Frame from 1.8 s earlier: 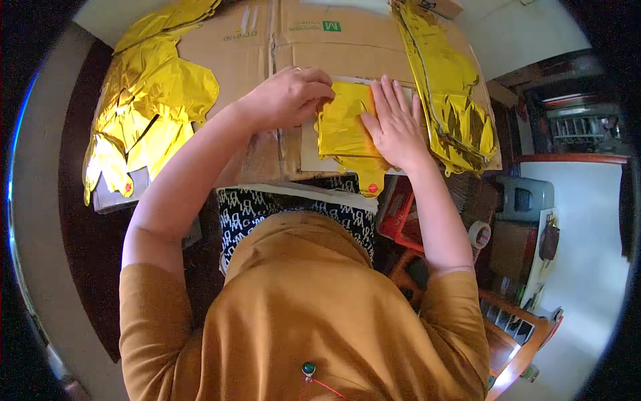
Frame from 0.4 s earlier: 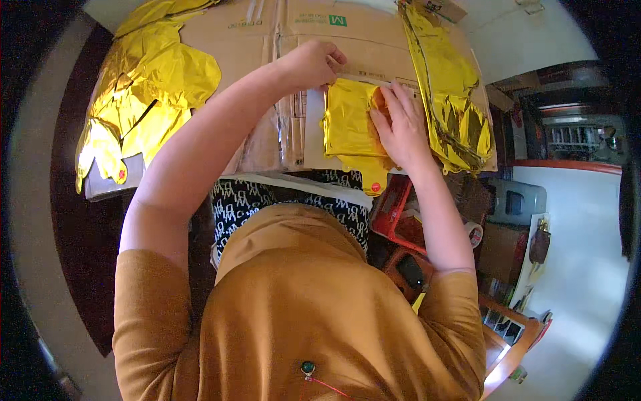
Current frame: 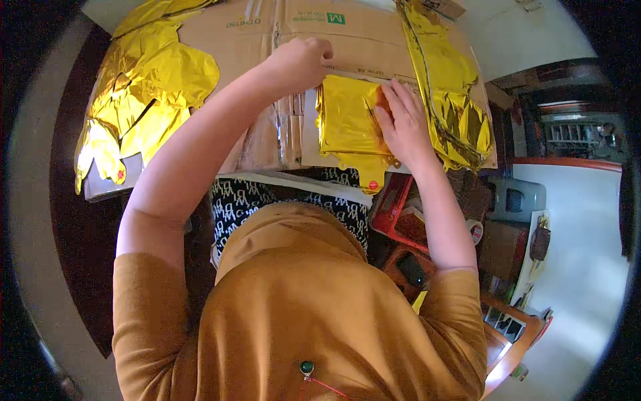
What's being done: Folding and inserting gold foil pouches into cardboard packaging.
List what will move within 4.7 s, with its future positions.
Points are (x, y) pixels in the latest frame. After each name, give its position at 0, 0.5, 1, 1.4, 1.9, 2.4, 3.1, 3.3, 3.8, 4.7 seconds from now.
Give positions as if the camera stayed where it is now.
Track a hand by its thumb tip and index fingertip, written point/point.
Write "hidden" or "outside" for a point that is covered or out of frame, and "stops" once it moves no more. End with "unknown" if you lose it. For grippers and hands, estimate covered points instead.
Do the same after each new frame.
folded gold foil balloon: (357, 117) (359, 119) (359, 117) (359, 115) (360, 110) (360, 108) (362, 101) (360, 87) (362, 80) (362, 95)
left hand: (324, 69)/(326, 56) (324, 90)/(326, 91) (318, 87)/(344, 81) (326, 92)/(344, 82) (339, 96)/(359, 77) (351, 76)/(355, 65) (354, 71)/(357, 58) (354, 69)/(355, 60) (356, 61)/(359, 52) (351, 85)/(363, 72)
right hand: (379, 109)/(387, 86) (377, 155)/(371, 128) (380, 116)/(382, 106) (386, 117)/(388, 103) (404, 101)/(399, 86) (394, 168)/(388, 148) (393, 153)/(385, 136) (393, 121)/(392, 111) (369, 103)/(377, 81) (364, 102)/(368, 89)

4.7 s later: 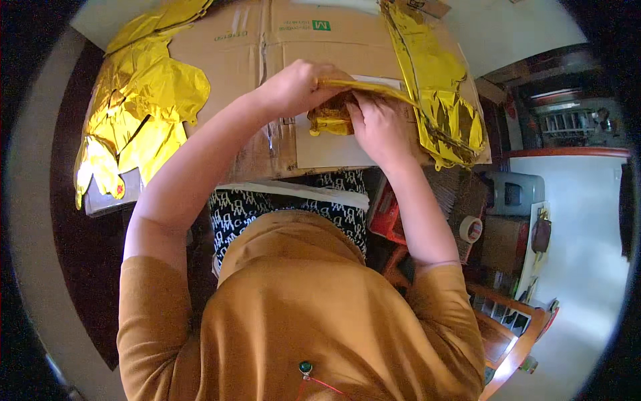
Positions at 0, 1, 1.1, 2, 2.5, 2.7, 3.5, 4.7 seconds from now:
folded gold foil balloon: (351, 100) (343, 120) (350, 121) (360, 131) (365, 125) stops
white cardboard backing card: (352, 123) (349, 116) (355, 117) (362, 123) stops
left hand: (339, 91)/(350, 78) (285, 123)/(314, 92) (290, 125)/(319, 93) (329, 104)/(329, 82) (329, 91)/(338, 70) (328, 90)/(338, 71) (322, 98)/(333, 71) (317, 98)/(326, 69)
right hand: (353, 107)/(356, 94) (353, 104)/(366, 75) (356, 103)/(369, 74) (361, 112)/(373, 84) (379, 90)/(373, 82) (386, 99)/(383, 99) (382, 101)/(385, 103) (350, 102)/(347, 94)

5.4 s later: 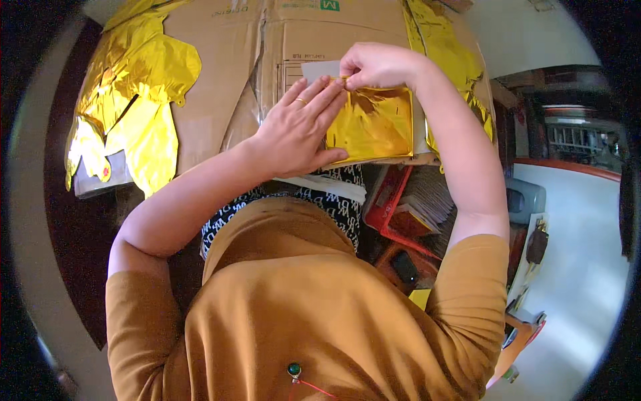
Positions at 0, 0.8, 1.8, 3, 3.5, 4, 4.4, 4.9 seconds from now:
folded gold foil balloon: (367, 123) (367, 123) (368, 114) (361, 112) (360, 108) (358, 108) (367, 110) (345, 109)
white cardboard backing card: (364, 116) (362, 115) (364, 108) (364, 107) (361, 104) (360, 104) (364, 106) (345, 107)
left hand: (344, 151)/(346, 91) (340, 147)/(337, 90) (337, 142)/(336, 87) (377, 143)/(358, 84) (369, 140)/(358, 81) (370, 143)/(355, 78) (372, 144)/(356, 77) (329, 146)/(333, 76)
right hand: (349, 88)/(351, 82) (343, 85)/(352, 79) (325, 130)/(346, 80) (382, 110)/(398, 73) (357, 109)/(375, 70) (357, 109)/(384, 70) (393, 79)/(407, 46) (398, 94)/(395, 73)

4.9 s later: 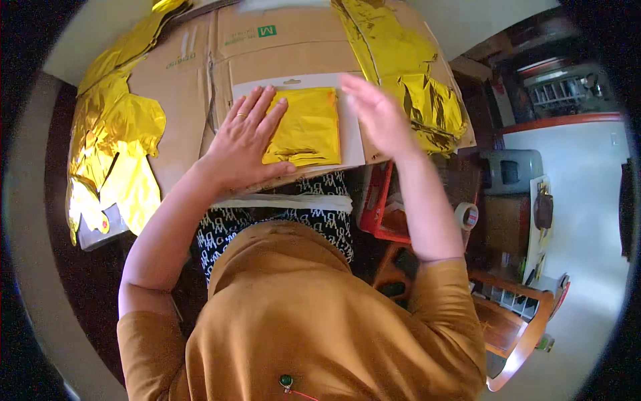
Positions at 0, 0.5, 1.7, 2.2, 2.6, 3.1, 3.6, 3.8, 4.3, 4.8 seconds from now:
right hand: (345, 98)/(339, 78) (337, 92)/(330, 85) (328, 95)/(331, 92) (329, 92)/(327, 88) (327, 90)/(330, 86) (333, 91)/(331, 88) (345, 129)/(345, 111) (333, 137)/(339, 127) (339, 121)/(345, 121) (341, 124)/(348, 106)

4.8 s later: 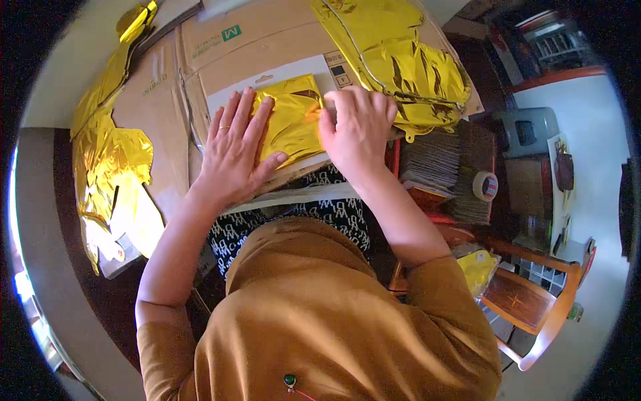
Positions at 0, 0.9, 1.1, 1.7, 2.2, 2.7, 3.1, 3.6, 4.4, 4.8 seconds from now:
folded gold foil balloon: (286, 120) (277, 127) (278, 127) (266, 132) (261, 130) (243, 127) (245, 123) (255, 131) (268, 142) (270, 145)
white cardboard backing card: (282, 117) (271, 124) (272, 125) (262, 129) (260, 126) (245, 125) (247, 126) (256, 132) (266, 138) (268, 143)
left hand: (285, 154)/(266, 97) (289, 154)/(263, 98) (288, 151)/(262, 95) (306, 145)/(278, 90) (286, 151)/(249, 95) (266, 157)/(224, 103) (268, 147)/(235, 98) (251, 129)/(233, 83) (245, 116)/(238, 91) (248, 122)/(244, 106)
right hand: (327, 113)/(330, 92) (324, 114)/(318, 79) (319, 118)/(312, 85) (305, 105)/(308, 63) (284, 132)/(301, 77) (288, 122)/(301, 71) (298, 110)/(307, 69) (307, 88)/(313, 60) (293, 125)/(298, 81) (294, 126)/(299, 82)

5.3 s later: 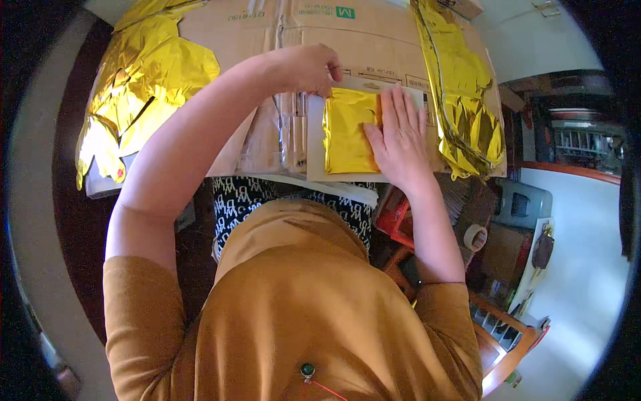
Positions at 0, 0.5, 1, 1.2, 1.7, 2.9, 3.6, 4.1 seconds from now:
folded gold foil balloon: (366, 131) (363, 133) (357, 130) (361, 131) (356, 110) (364, 112) stops
white cardboard backing card: (366, 129) (365, 129) (365, 129) (365, 128) (358, 109) (366, 109) (366, 109) (363, 114)
clear plastic bag: hidden hidden hidden hidden hidden outside outside (380, 7)
left hand: (326, 94)/(332, 80) (332, 138)/(361, 112) (315, 135)/(333, 102) (375, 148)/(368, 91) (358, 130)/(343, 72) (348, 94)/(351, 50) outside (345, 11)/(348, 5)
right hand: (367, 125)/(389, 90) (367, 123)/(390, 89) (364, 128)/(391, 92) (369, 127)/(394, 91) (365, 109)/(387, 75) outside outside (355, 71)/(357, 49)

